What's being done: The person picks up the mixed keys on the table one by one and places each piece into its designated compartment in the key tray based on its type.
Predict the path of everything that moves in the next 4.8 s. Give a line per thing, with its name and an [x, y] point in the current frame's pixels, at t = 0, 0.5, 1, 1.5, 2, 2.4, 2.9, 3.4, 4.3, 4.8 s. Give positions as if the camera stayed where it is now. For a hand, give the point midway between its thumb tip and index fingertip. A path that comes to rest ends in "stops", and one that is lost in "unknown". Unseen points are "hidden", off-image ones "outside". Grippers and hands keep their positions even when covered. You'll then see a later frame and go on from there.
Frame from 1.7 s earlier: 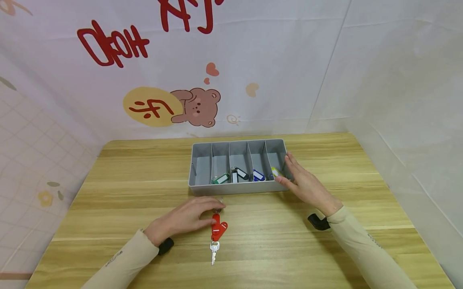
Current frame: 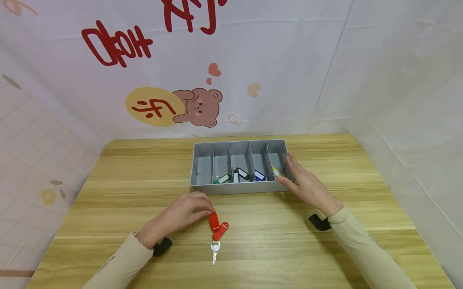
key with red tag: [213, 218] [209, 211] [207, 207] [207, 198] [204, 185] [204, 176] [203, 170] stops
left hand: [213, 216] [209, 210] [205, 205] [205, 196] [202, 182] [201, 172] [201, 165] [201, 164] [202, 166] [200, 162]

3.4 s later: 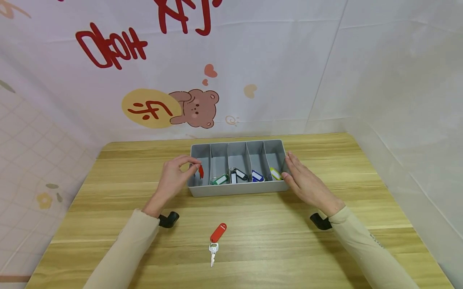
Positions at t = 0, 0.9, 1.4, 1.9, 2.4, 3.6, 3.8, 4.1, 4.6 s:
left hand: [198, 166] [200, 167] [197, 163] [197, 174] [205, 192] [221, 240] [219, 244] [216, 247] [214, 247]

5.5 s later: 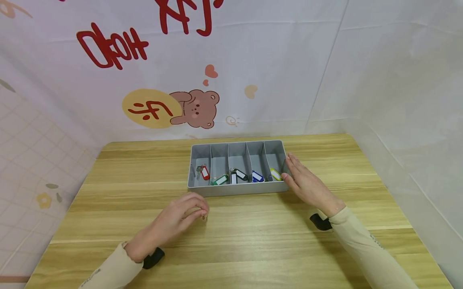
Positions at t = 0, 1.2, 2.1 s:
key with red tag: [203, 216] [197, 175] hidden
left hand: [207, 214] [196, 169] unknown

